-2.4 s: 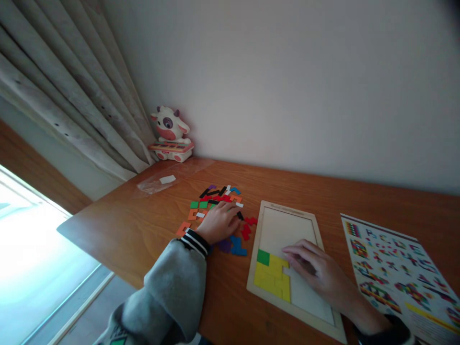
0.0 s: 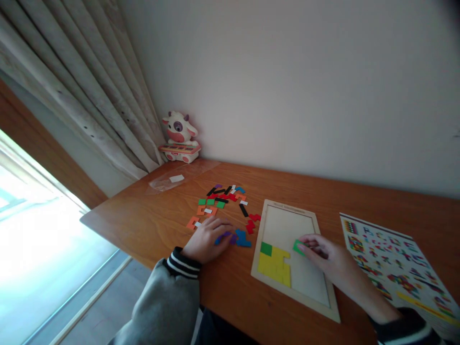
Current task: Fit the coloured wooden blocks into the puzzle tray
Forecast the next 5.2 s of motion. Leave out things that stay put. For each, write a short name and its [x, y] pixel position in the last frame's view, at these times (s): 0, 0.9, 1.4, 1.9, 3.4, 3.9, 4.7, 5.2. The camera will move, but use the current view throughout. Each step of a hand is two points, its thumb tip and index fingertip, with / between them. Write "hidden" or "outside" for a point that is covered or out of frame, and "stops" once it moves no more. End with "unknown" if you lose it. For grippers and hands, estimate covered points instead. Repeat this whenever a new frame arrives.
green square block: [298, 247] [297, 241] [296, 241] [299, 239] [323, 239] [321, 241] [284, 242] [273, 229]
pair of orange U-shaped blocks forming a frame: [195, 223] [212, 225] [214, 226] [230, 230] [316, 285] stops
left hand: [231, 236]/[237, 231] [211, 232]/[216, 222] [214, 233]/[217, 221] [231, 237]/[235, 225] [319, 310]/[319, 285] [279, 251]/[281, 238] [285, 246]/[282, 245] [272, 232]/[269, 232]
right hand: [299, 247]/[297, 245] [299, 243]/[297, 237] [299, 243]/[297, 237] [303, 241]/[300, 236] [328, 241]/[324, 235] [325, 245]/[322, 238] [294, 257]/[290, 245] [312, 292]/[301, 270]

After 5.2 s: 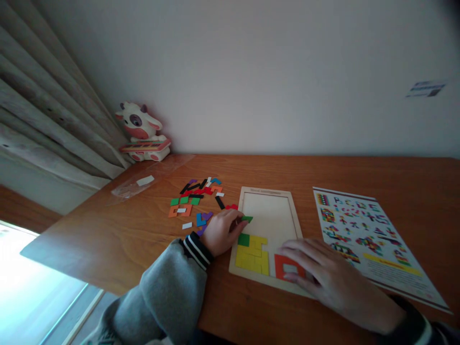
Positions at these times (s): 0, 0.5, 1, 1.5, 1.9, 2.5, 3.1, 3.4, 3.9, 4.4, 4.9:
green square block: [247, 219] [248, 222] [239, 212] [244, 218] [252, 230] [261, 229] [282, 256] [278, 273] stops
pair of orange U-shaped blocks forming a frame: [290, 268] [286, 250] [253, 223] [250, 229] [253, 226] [250, 234] [252, 230] stops
green square block: [184, 200] [184, 200] [184, 200] [184, 200] [184, 200] [184, 200] [184, 200] [184, 200] [184, 200] [184, 200] [193, 203]
left hand: [246, 223]/[244, 223] [246, 225]/[245, 226] [239, 215]/[239, 215] [245, 221]/[244, 219] [254, 235]/[255, 230] [255, 239]/[257, 226] [254, 239]/[256, 236] [254, 240]/[256, 238] [242, 227]/[245, 225] [188, 201]/[185, 201] [188, 207]/[194, 203]
right hand: [287, 279]/[276, 258] [290, 294]/[280, 254] [250, 250]/[247, 227] [256, 238]/[250, 227] [259, 234]/[256, 229] [265, 233]/[263, 228] [278, 253]/[278, 253] [274, 266]/[278, 268] [270, 262]/[272, 264] [271, 248]/[273, 256] [245, 222]/[244, 223]

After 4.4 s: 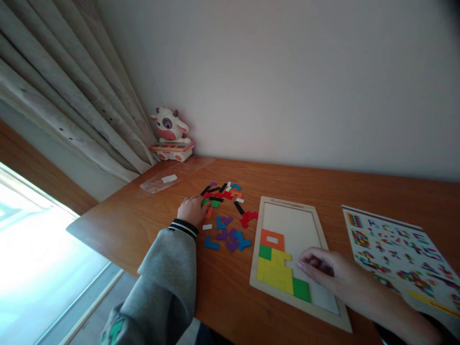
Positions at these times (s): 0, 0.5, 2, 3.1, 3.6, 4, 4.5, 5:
green square block: [215, 203] [215, 203] [241, 208] [319, 297] stops
green square block: [206, 202] [214, 204] [212, 205] [302, 260] [305, 262] [308, 264] [317, 269] [319, 273]
green square block: hidden hidden hidden [294, 257] [295, 261] [300, 263] [307, 268] [307, 273]
left hand: [209, 202]/[206, 202] [209, 208]/[214, 205] [215, 208]/[217, 202] [303, 270]/[299, 259] [303, 273]/[300, 262] [307, 276]/[304, 263] [314, 283]/[312, 268] [306, 289]/[305, 270]
right hand: [296, 263]/[297, 272] [268, 231]/[266, 232] [244, 211]/[241, 206] [314, 287]/[308, 290] [319, 293]/[311, 280] [328, 277]/[317, 273] [320, 268]/[311, 258] [318, 267]/[314, 265]

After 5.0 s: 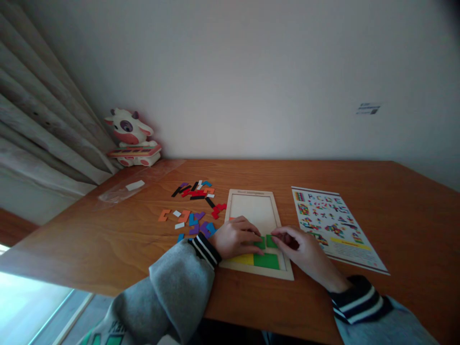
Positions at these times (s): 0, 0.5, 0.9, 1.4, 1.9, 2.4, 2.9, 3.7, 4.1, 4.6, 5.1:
green square block: [272, 241] [270, 242] [270, 235] [266, 226] [263, 217] [247, 210] [245, 211] [261, 217] [256, 224] [253, 216] [252, 219]
green square block: [261, 242] [254, 226] [247, 214] [253, 224] [244, 211] [237, 212] [237, 212] [254, 219] [250, 225] [252, 230] [252, 230]
left hand: [264, 256]/[263, 243] [258, 231]/[257, 225] [248, 216]/[249, 212] [252, 223]/[258, 221] [241, 213]/[247, 209] [235, 211]/[238, 209] [235, 209]/[234, 209] [231, 212]/[240, 209] [234, 216]/[242, 214] stops
right hand: [272, 238]/[271, 237] [272, 239]/[270, 238] [272, 234]/[269, 233] [267, 223]/[266, 221] [263, 213]/[261, 212] [247, 208]/[246, 206] [245, 212]/[242, 209] [259, 218]/[256, 219] [253, 226]/[251, 225] [252, 216]/[250, 215] [250, 218]/[249, 218]

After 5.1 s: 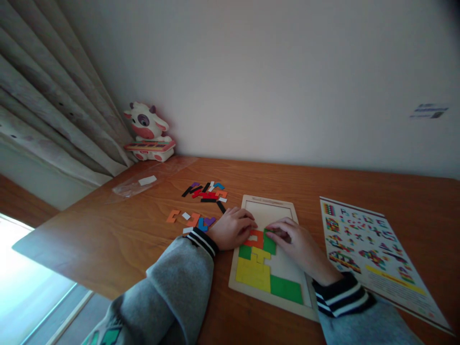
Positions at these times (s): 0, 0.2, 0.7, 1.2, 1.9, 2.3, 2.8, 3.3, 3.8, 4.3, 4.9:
orange U-shaped block: [221, 194] [221, 194] [221, 194] [221, 194] [221, 194] [221, 194] [224, 199] [226, 205] [227, 207] [228, 207] [249, 221]
left hand: [251, 230]/[257, 229] [250, 231]/[258, 230] [247, 248]/[260, 258] [244, 251]/[263, 262] [245, 256]/[259, 267] [246, 242]/[256, 249] [228, 205]/[228, 194] [232, 210]/[232, 200] [231, 210]/[232, 201] [231, 210]/[233, 201] [248, 226]/[254, 225]
right hand: [268, 232]/[265, 231] [268, 236]/[266, 232] [267, 243]/[266, 231] [267, 243]/[267, 230] [266, 244]/[264, 232] [266, 242]/[265, 231] [268, 234]/[265, 231] stops

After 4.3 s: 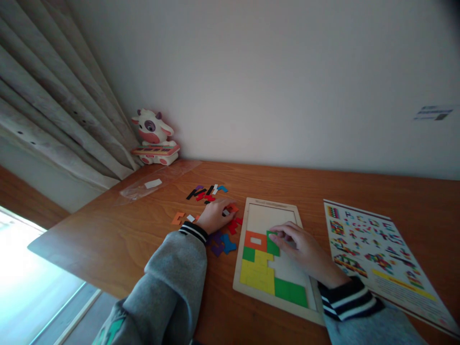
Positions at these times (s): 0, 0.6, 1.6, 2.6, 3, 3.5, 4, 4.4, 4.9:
orange U-shaped block: [232, 210] [253, 224] [249, 217] [249, 217] [250, 217] [250, 218] [255, 224] [255, 219] [254, 220]
orange U-shaped block: [178, 218] [178, 218] hidden [248, 231] [272, 222] [278, 220] [270, 224] [266, 224] [261, 223]
left hand: [235, 212]/[237, 203] [252, 228]/[258, 227] [188, 218]/[196, 208] [247, 242]/[245, 227] [264, 239]/[265, 226] [252, 226]/[255, 225] [255, 231]/[258, 230] [258, 236]/[259, 230] [257, 236]/[259, 232]
right hand: [272, 236]/[269, 234] [272, 236]/[268, 234] [271, 237]/[268, 235] [272, 235]/[269, 235] [271, 230]/[268, 233] [279, 226]/[279, 223] [277, 230]/[270, 223] [274, 230]/[262, 222] [265, 231]/[258, 223]

